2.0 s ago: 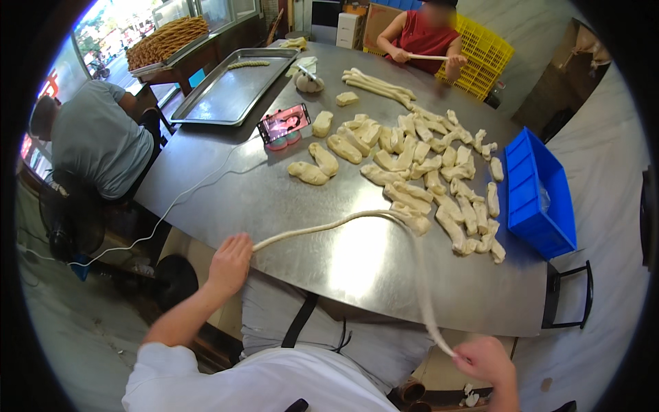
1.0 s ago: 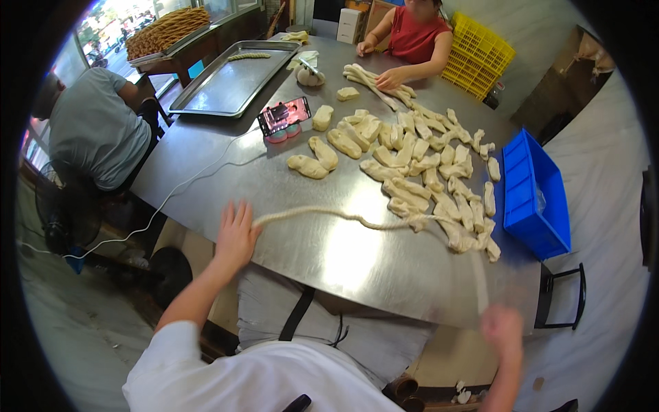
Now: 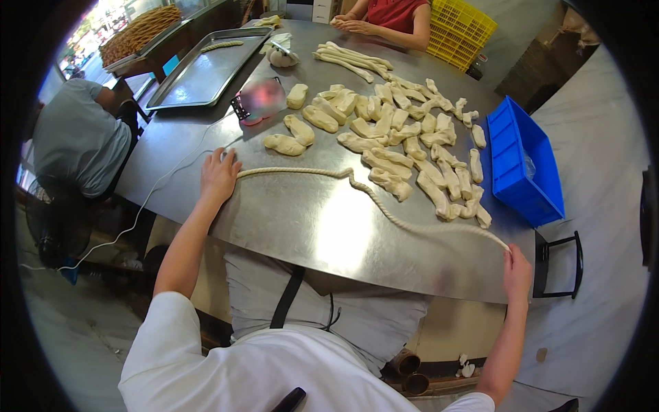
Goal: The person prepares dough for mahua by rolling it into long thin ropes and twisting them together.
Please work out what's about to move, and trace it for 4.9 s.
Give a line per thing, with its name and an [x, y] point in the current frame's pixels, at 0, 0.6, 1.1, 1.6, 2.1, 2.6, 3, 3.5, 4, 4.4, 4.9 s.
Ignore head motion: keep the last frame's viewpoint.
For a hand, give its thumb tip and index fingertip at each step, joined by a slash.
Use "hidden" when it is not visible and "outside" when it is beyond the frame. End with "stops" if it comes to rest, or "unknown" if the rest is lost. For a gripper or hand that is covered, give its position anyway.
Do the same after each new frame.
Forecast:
long twisted dough rope: [369, 193] [364, 198] [372, 212] [370, 275] [388, 201] [377, 203] [383, 198] [397, 183] [331, 175] [395, 262] [345, 230]
left hand: [235, 172]/[230, 159] [200, 134]/[204, 126] [339, 210]/[339, 206] [281, 169]/[288, 162] [244, 167]/[241, 152] [232, 170]/[231, 165] [228, 206]/[230, 200] [244, 185]/[238, 164] [161, 177]/[160, 174] [250, 210]/[255, 206] [331, 199]/[333, 194]
right hand: [501, 264]/[503, 264] [478, 279]/[478, 272] [453, 281]/[454, 281] [515, 278]/[514, 280] [521, 278]/[522, 278] [494, 311]/[495, 313] [505, 307]/[503, 308] [531, 283]/[532, 287] [537, 286]/[536, 288] [548, 143]/[546, 127] [364, 258]/[364, 258]

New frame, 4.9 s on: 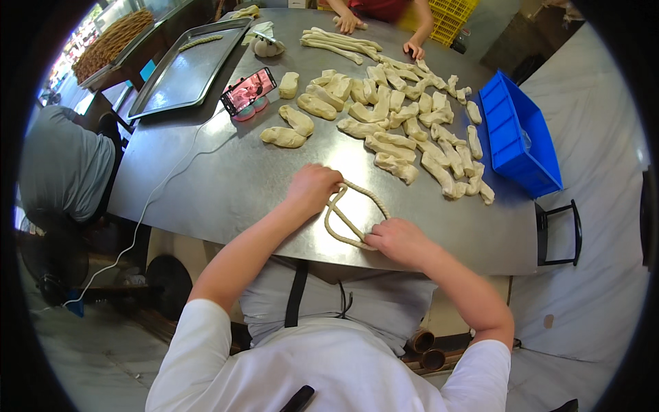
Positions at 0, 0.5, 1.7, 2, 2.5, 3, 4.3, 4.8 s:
long twisted dough rope: [352, 218] [300, 214] [325, 194] [301, 209] [342, 213] [347, 235] [378, 193] [183, 52]
left hand: [334, 188]/[336, 183] [218, 186]/[218, 182] [262, 173]/[264, 166] [259, 174]/[262, 166] [324, 217]/[309, 179] [311, 255]/[311, 227] [373, 208]/[362, 191] [213, 118]/[206, 104]
right hand: [376, 244]/[375, 244] [372, 241]/[375, 234] [361, 259]/[363, 241] [348, 250]/[348, 230] [358, 238]/[368, 210] [371, 256]/[374, 232] [391, 201]/[390, 190] [328, 154]/[328, 126]

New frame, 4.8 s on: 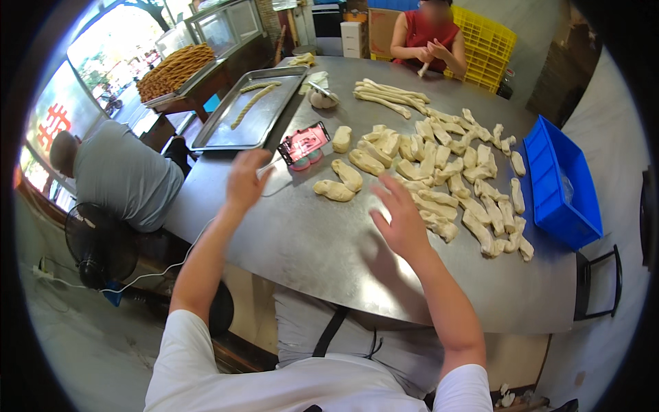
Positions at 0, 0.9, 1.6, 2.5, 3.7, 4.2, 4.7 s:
second piece of pale dough: [440, 226] [417, 236] [388, 276] [399, 274] [392, 256] [369, 284] [373, 271]
left hand: [271, 167]/[265, 155] [407, 245]/[423, 212] [379, 282]/[382, 266] [358, 265]/[368, 252] [331, 231]/[324, 204] [317, 252]/[313, 223] [363, 277]/[366, 250]
right hand: [372, 212]/[373, 186] [412, 246]/[423, 235] [399, 285]/[398, 275] [436, 292]/[437, 279] [459, 271]/[476, 247] [442, 313]/[456, 288] [367, 269]/[370, 246]

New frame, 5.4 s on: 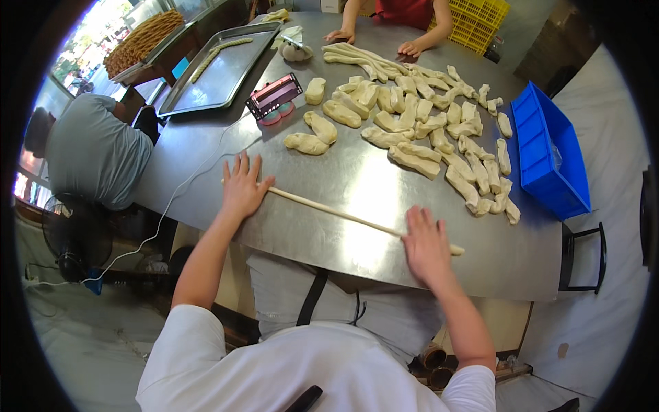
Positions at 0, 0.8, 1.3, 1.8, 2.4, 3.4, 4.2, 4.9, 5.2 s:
second piece of pale dough: [340, 214] [347, 206] [341, 230] [364, 208] [361, 210] [358, 200] [357, 211] [325, 228] [315, 225]
left hand: [265, 178]/[254, 156] [260, 192]/[254, 165] [268, 181]/[252, 156] [314, 174]/[308, 154] [425, 236]/[430, 211] [261, 168]/[252, 148] [243, 193]/[237, 174] [192, 174]/[187, 174] [277, 200]/[309, 163]
right hand: [408, 240]/[416, 213] [436, 250]/[446, 223] [438, 247]/[451, 224] [442, 218]/[454, 200] [439, 239]/[457, 218] [470, 230]/[483, 212] [467, 262]/[477, 247] [468, 247]/[468, 241] [403, 245]/[397, 227]

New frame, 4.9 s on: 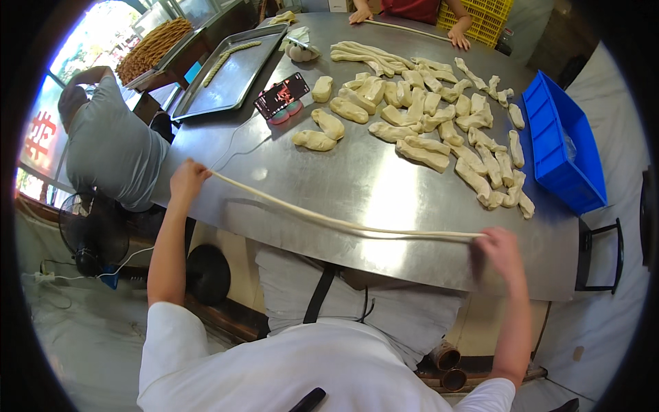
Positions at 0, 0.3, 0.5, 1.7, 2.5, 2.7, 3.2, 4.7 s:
second piece of pale dough: [335, 222] [321, 218] [376, 218] [366, 205] [369, 197] [371, 219] [384, 204] [370, 210]
left hand: [206, 172]/[201, 173] [279, 192]/[313, 156] [322, 211]/[323, 197] [294, 187]/[287, 184] [313, 206]/[317, 177] [295, 220]/[294, 209] [324, 185]/[308, 152] [340, 225]/[335, 187]
right hand: [481, 242]/[482, 236] [412, 239]/[407, 221] [428, 211]/[429, 195] [445, 225]/[445, 216] [433, 229]/[435, 220] [451, 221]/[454, 219] [453, 208]/[457, 204] [453, 229]/[454, 223]

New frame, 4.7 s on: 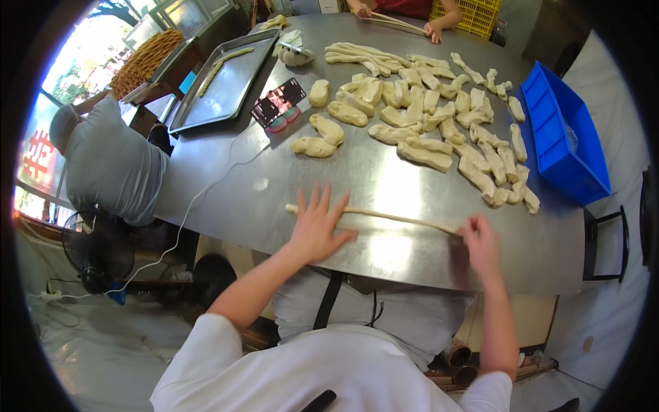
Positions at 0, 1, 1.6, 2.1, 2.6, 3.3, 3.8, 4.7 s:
second piece of pale dough: [376, 214] [382, 224] [390, 196] [388, 227] [392, 208] [398, 213] [385, 204] [384, 209]
left hand: [346, 231]/[340, 192] [368, 245]/[372, 205] [399, 200]/[392, 163] [387, 256]/[394, 216] [415, 215]/[408, 175] [423, 232]/[420, 192] [430, 241]/[436, 201] [443, 244]/[444, 202]
right hand: [460, 230]/[461, 224] [450, 246]/[455, 240] [448, 204]/[454, 199] [449, 252]/[453, 242] [460, 207]/[463, 205] [459, 227]/[463, 220] [446, 226]/[448, 207] [459, 230]/[461, 227]

